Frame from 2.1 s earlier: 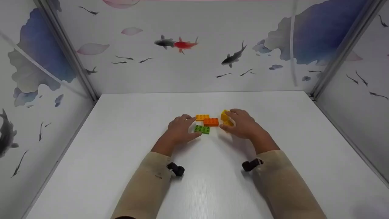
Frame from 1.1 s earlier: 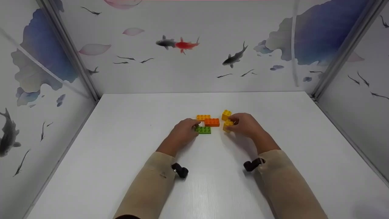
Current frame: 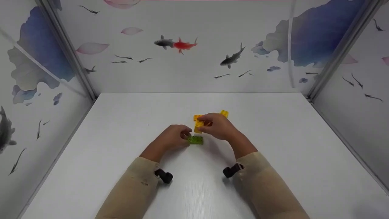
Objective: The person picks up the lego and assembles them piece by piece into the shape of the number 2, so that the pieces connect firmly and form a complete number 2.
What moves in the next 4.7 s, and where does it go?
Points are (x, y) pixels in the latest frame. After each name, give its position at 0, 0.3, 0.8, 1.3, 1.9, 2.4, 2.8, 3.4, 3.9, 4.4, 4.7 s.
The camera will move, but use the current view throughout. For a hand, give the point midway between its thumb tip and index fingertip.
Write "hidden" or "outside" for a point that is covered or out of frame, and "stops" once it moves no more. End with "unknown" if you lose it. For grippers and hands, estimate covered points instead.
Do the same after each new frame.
yellow square lego brick: (199, 126) (193, 132) (192, 137) stops
right hand: (201, 125) (195, 131) (194, 136) (193, 138) (193, 139) (194, 139) (194, 139) (196, 135) (210, 122) stops

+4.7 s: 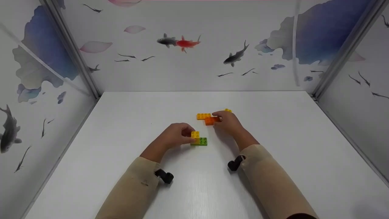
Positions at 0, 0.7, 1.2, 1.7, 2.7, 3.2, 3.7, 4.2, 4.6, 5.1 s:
orange lego brick: (211, 121) (210, 120) (207, 124) (202, 128) (199, 132) stops
right hand: (216, 121) (214, 121) (210, 124) (206, 128) (204, 133) stops

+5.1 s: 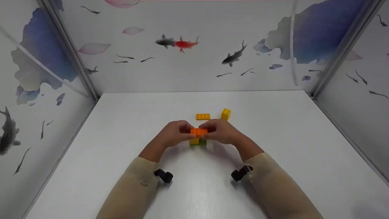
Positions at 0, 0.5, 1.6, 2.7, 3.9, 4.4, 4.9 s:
yellow square lego brick: (226, 114) hidden (225, 113) (218, 115) (204, 127) stops
right hand: (203, 133) (220, 111) (230, 112) (221, 114) (207, 125) stops

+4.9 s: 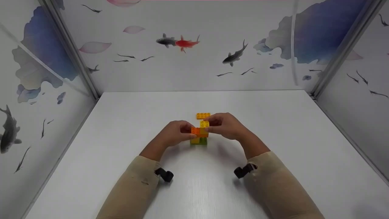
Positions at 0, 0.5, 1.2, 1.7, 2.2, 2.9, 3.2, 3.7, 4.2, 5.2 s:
right hand: (208, 126) (208, 126) (217, 114) (210, 115) (211, 117) (216, 113) (217, 113) (215, 115) (209, 120) (206, 123)

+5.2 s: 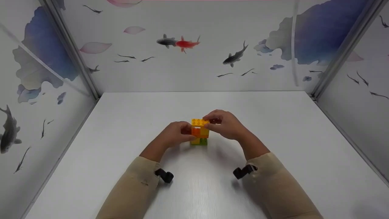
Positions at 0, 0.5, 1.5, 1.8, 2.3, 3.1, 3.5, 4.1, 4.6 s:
yellow square lego brick: (195, 141) (195, 142) (195, 141) (195, 141) (195, 141) (196, 138) (197, 137) (198, 132) (198, 132)
yellow square lego brick: (205, 131) (205, 131) (205, 131) (205, 131) (205, 130) (206, 124) (206, 121) stops
yellow-orange flat lego plate: (201, 122) (200, 123) (201, 123) (201, 123) (200, 123) (202, 117) (202, 114) (201, 117) (201, 118)
left hand: (198, 135) (198, 135) (198, 135) (198, 135) (198, 135) (198, 129) (196, 129) (197, 129) (194, 126)

